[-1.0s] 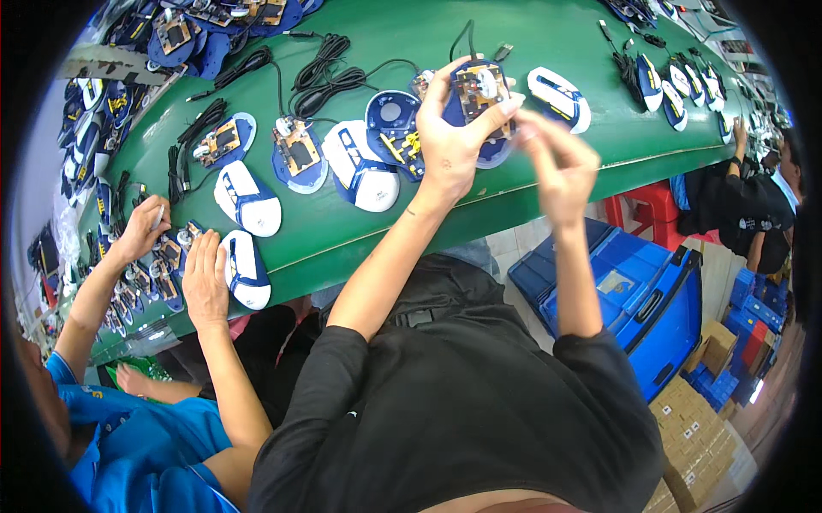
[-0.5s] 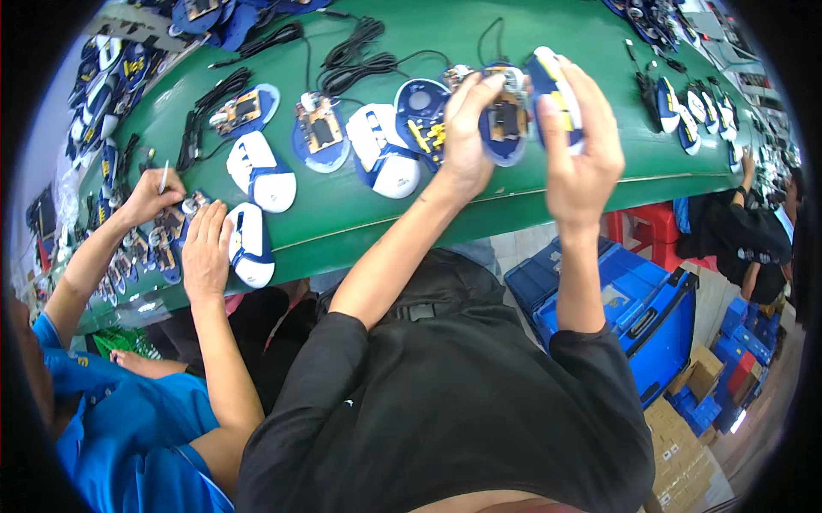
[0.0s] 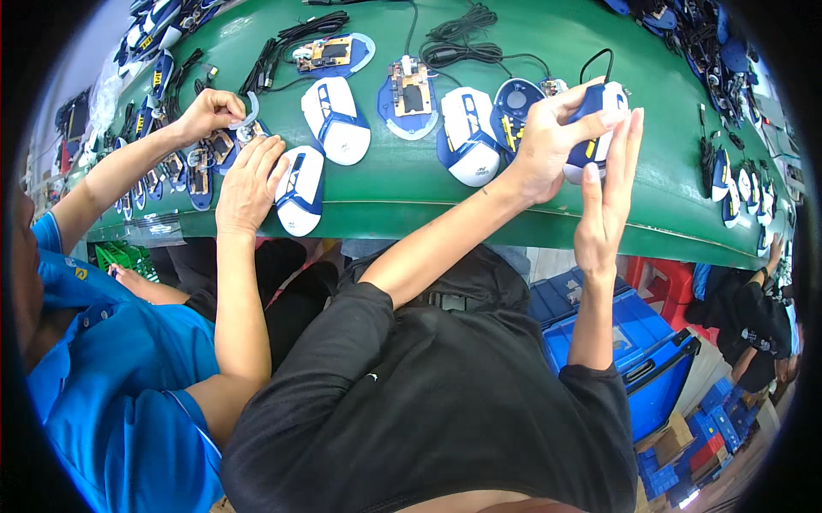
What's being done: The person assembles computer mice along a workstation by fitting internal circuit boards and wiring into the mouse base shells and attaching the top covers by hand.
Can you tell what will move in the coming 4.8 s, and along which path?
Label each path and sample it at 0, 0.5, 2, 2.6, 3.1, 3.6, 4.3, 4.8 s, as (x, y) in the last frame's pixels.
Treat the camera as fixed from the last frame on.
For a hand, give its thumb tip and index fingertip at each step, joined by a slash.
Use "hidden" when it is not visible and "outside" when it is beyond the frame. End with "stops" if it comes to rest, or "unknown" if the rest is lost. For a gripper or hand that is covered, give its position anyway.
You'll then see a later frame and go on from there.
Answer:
white and blue mouse top cover: (601, 126) (590, 149) (682, 149) stops
blue mouse base with circuit board and cable: (555, 90) (555, 90) (554, 121) (562, 134) (520, 125) (473, 132) (478, 144) (481, 112)
left hand: (614, 120)/(612, 93) (605, 141)/(612, 120) (566, 109)/(531, 75) (562, 90)/(564, 90) (525, 75)/(556, 89) (479, 79)/(518, 88) (489, 101)/(519, 104) (511, 123)/(513, 86)
right hand: (595, 159)/(629, 115) (565, 185)/(601, 151) (564, 144)/(603, 126) (533, 153)/(591, 123) (586, 138)/(601, 121) (506, 209)/(523, 184) (520, 150)/(526, 142) (509, 135)/(513, 134)

